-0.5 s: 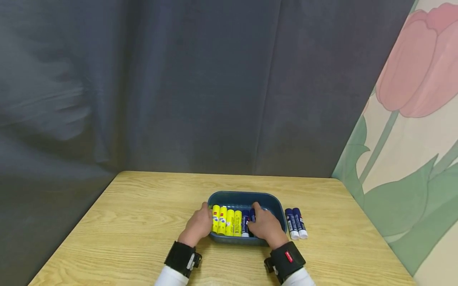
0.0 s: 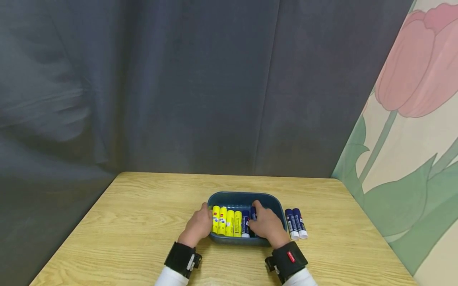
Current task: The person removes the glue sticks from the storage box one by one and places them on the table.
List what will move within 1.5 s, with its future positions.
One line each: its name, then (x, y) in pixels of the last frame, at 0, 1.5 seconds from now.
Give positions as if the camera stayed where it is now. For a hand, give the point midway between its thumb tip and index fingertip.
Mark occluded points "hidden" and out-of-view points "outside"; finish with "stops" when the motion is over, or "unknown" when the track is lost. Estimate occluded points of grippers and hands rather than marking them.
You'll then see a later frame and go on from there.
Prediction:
blue glue stick: (253, 221) (271, 213)
right hand: (256, 213) (271, 200)

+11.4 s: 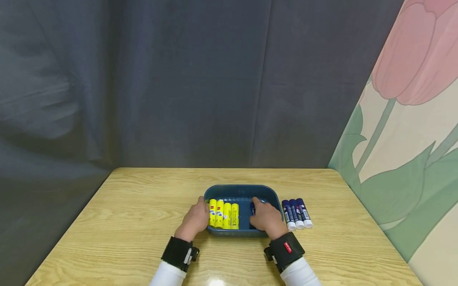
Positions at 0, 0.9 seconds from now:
blue glue stick: (253, 214) (261, 204)
right hand: (258, 209) (260, 196)

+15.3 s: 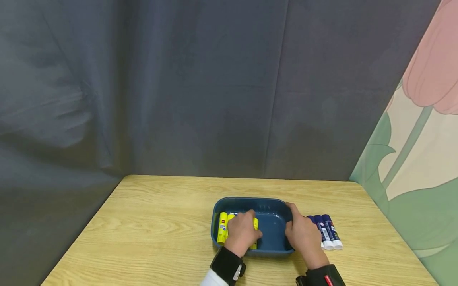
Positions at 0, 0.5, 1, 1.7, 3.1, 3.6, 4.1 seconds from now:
yellow glue stick: (255, 234) (253, 231) (246, 227) (228, 219) (199, 218) (199, 224) (200, 225)
left hand: (263, 225) (261, 221) (255, 216) (238, 206) (206, 207) (207, 212) (207, 214)

